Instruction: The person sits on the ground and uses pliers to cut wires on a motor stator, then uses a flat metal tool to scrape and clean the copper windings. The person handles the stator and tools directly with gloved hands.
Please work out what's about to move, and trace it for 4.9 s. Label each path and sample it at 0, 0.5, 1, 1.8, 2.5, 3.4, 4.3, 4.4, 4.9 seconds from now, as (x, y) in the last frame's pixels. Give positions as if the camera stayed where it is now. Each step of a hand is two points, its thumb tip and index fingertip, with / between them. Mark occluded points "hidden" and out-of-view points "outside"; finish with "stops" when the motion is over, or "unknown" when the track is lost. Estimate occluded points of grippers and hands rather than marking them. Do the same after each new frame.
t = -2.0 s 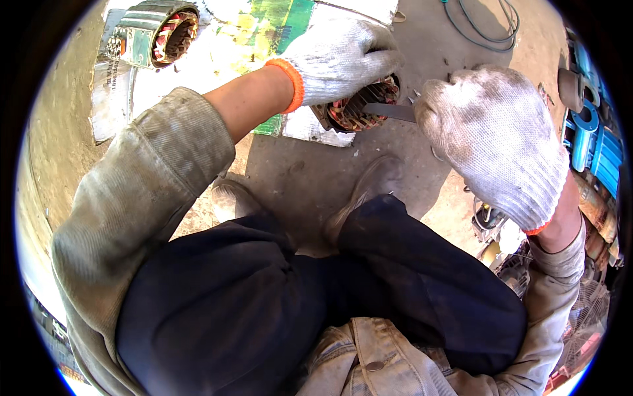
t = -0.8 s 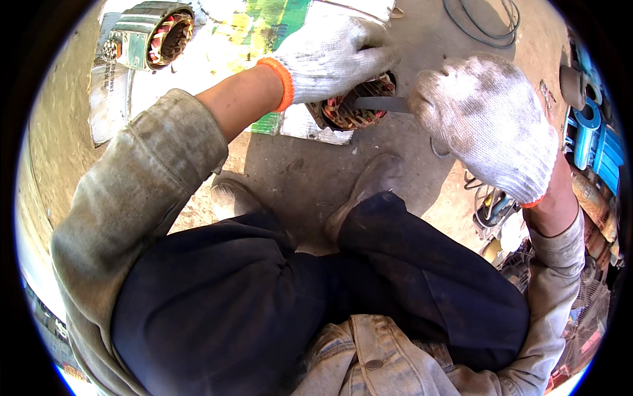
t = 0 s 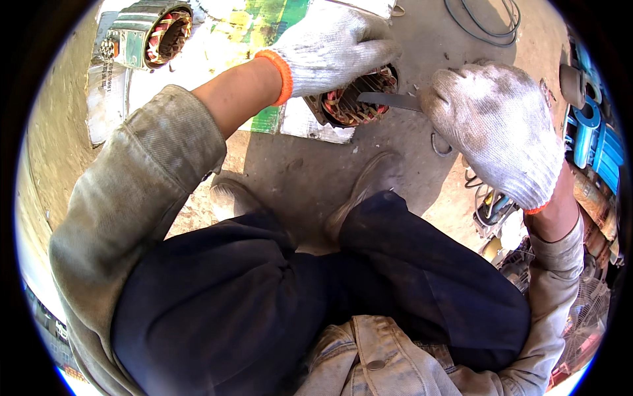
motor stator with copper windings: (348, 97) (359, 95) (355, 100) (358, 98) stops
flat metal file: (401, 101) (397, 103) (375, 113) (368, 109) (406, 116) (410, 115) (411, 100) (416, 110) (412, 116)
left hand: (384, 40)/(371, 44) (399, 38)/(384, 42) (393, 36)/(378, 41) (395, 52)/(388, 47) (410, 53)/(399, 44) (404, 42)/(390, 42) (408, 55)/(400, 46) (402, 45)/(391, 42) (403, 43)/(394, 41)
right hand: (467, 124)/(443, 95) (446, 141)/(427, 111) (423, 157)/(393, 130) (385, 159)/(373, 112) (412, 174)/(429, 155) (423, 155)/(438, 158) (423, 117)/(437, 129) (439, 130)/(456, 148) (430, 139)/(448, 156)

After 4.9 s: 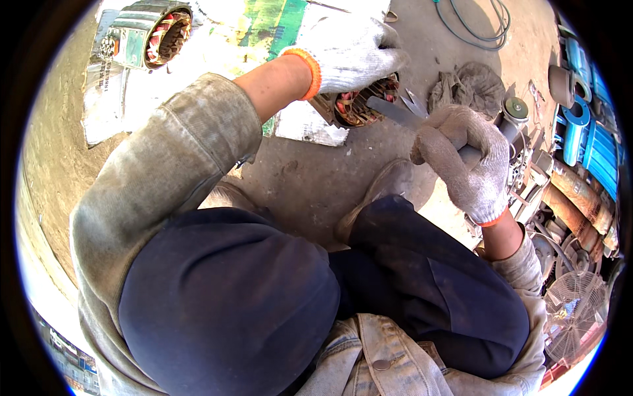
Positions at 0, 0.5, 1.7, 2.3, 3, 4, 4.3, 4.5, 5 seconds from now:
motor stator with copper windings: (353, 100) (354, 100) (344, 97) (339, 91) (339, 93) (344, 95) (348, 95) (345, 90) (337, 90)
flat metal file: (403, 117) (403, 116) (379, 98) (369, 92) (365, 93) (383, 101) (383, 97) (391, 102) (372, 83)
left hand: (392, 48)/(384, 47) (398, 58)/(391, 48) (390, 46)/(376, 47) (388, 53)/(374, 46) (387, 62)/(376, 49) (392, 56)/(375, 48) (393, 46)/(375, 48) (388, 39)/(368, 42) (385, 38)/(366, 38)
right hand: (420, 137)/(438, 153) (415, 138)/(431, 147) (384, 115)/(399, 124) (363, 115)/(378, 126) (354, 120)/(371, 123) (372, 133)/(394, 138) (380, 128)/(402, 135) (383, 131)/(405, 135) (367, 113)/(384, 110)

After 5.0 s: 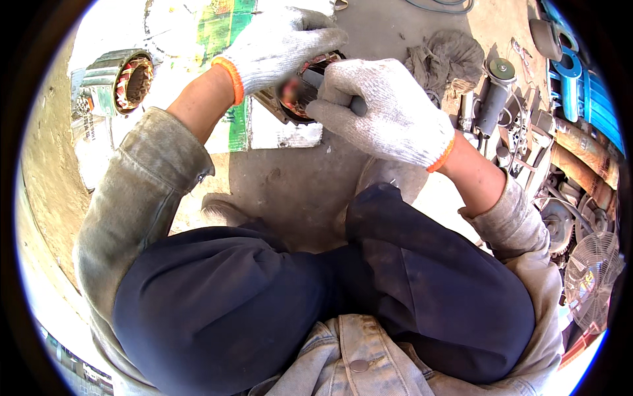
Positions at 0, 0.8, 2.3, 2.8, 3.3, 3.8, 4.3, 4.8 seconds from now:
motor stator with copper windings: (295, 93) (306, 91) (312, 90) (313, 91) (299, 94) (302, 88) (311, 94) (313, 93)
flat metal file: (315, 79) (353, 96) (368, 80) (365, 89) (319, 82) (340, 99) (341, 111) (336, 102)
left hand: (326, 28)/(312, 34) (333, 28)/(318, 36) (336, 30)/(324, 34) (337, 30)/(326, 35) (338, 30)/(324, 35) (327, 30)/(316, 34) (339, 31)/(326, 39) (340, 32)/(327, 36)
right hand: (316, 111)/(336, 103) (365, 127)/(380, 122) (388, 91)/(409, 98) (385, 102)/(405, 106) (317, 102)/(339, 101) (346, 133)/(362, 133) (340, 175)/(351, 156) (339, 154)/(346, 147)

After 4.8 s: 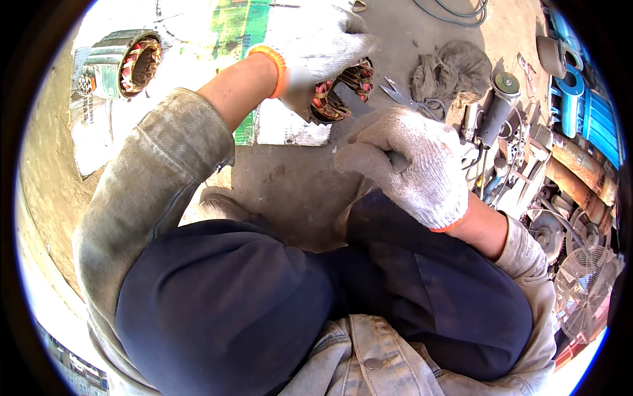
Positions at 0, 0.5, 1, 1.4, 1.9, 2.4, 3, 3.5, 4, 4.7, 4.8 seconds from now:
motor stator with copper windings: (328, 92) (321, 89) (311, 91) (318, 90) (323, 92) (321, 80) (322, 83) (317, 86) (315, 85) (323, 81) (326, 81)
flat metal file: (356, 104) (347, 95) (349, 90) (376, 97) (361, 89) (353, 74) (354, 75) (347, 74) (338, 72) (361, 74) (390, 81)
left hand: (363, 35)/(347, 37) (357, 29)/(342, 32) (355, 33)/(341, 37) (350, 34)/(335, 33) (354, 55)/(363, 47) (362, 20)/(349, 23) (357, 30)/(348, 33) (357, 34)/(344, 34) (370, 37)/(351, 32) (361, 26)/(341, 37) (357, 25)/(336, 34)
right hand: (354, 156)/(363, 149) (342, 140)/(351, 131) (348, 121)/(354, 111) (386, 139)/(397, 130) (363, 125)/(382, 122) (353, 99)/(374, 102) (352, 98)/(373, 99) (348, 105)/(365, 102) (341, 102)/(355, 97) (367, 103)/(381, 98) (409, 113)/(422, 111)

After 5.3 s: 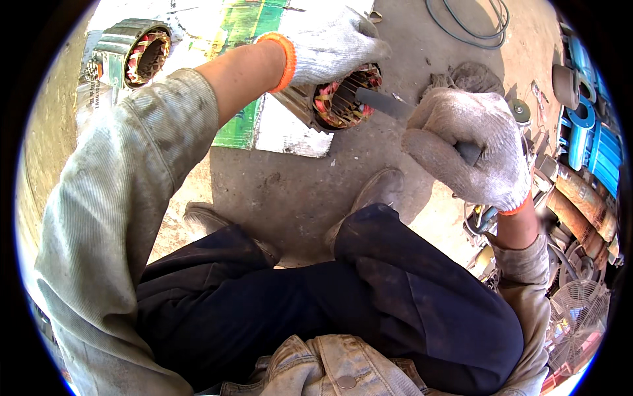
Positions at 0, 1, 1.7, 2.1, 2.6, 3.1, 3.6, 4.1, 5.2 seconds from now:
motor stator with copper windings: (332, 96) (339, 99) (338, 97) (336, 96) (325, 95) (319, 96) (324, 93) (330, 87) (315, 85)
flat metal file: (394, 107) (386, 103) (400, 104) (399, 105) (360, 94) (346, 89) (367, 101) (366, 96) (347, 85)
left hand: (377, 38)/(358, 41) (379, 50)/(368, 51) (377, 40)/(361, 44) (378, 40)/(362, 44) (381, 42)/(363, 42) (356, 56)/(372, 52) (363, 41)/(352, 40) (379, 33)/(358, 39) (353, 41)/(358, 36)
right hand: (411, 145)/(428, 145) (404, 133)/(419, 126) (426, 120)/(432, 127) (420, 122)/(428, 128) (365, 116)/(384, 118) (341, 125)/(356, 122) (361, 143)/(381, 139) (365, 129)/(390, 142) (343, 112)/(357, 110)

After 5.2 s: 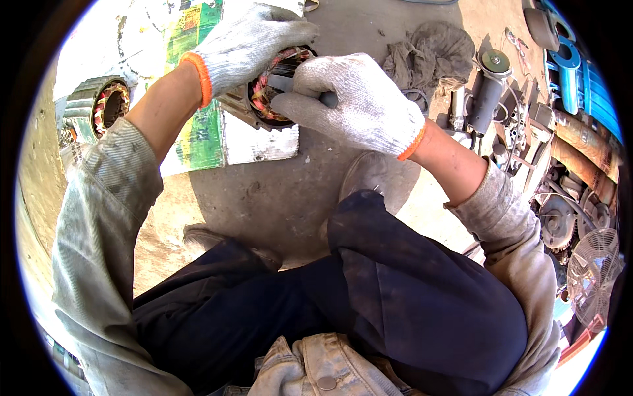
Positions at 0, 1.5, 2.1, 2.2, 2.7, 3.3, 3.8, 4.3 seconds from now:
motor stator with copper windings: (265, 91) (282, 89) (286, 83) (284, 82) (276, 81) (264, 82) (265, 75) (268, 79)
flat metal file: (284, 84) (336, 95) (356, 82) (353, 82) (314, 69) (299, 64) (298, 63) (338, 68)
left hand: (288, 37)/(294, 30) (319, 23)/(298, 37) (312, 30)/(306, 31) (311, 29)/(308, 33) (311, 31)/(311, 32) (302, 40)/(316, 34) (296, 35)/(314, 28) (287, 35)/(306, 27)
right hand: (285, 112)/(303, 105) (348, 143)/(379, 133) (380, 127)/(401, 125) (373, 125)/(393, 123) (331, 116)/(343, 111) (307, 108)/(332, 99) (303, 110)/(326, 102) (349, 104)/(356, 96)

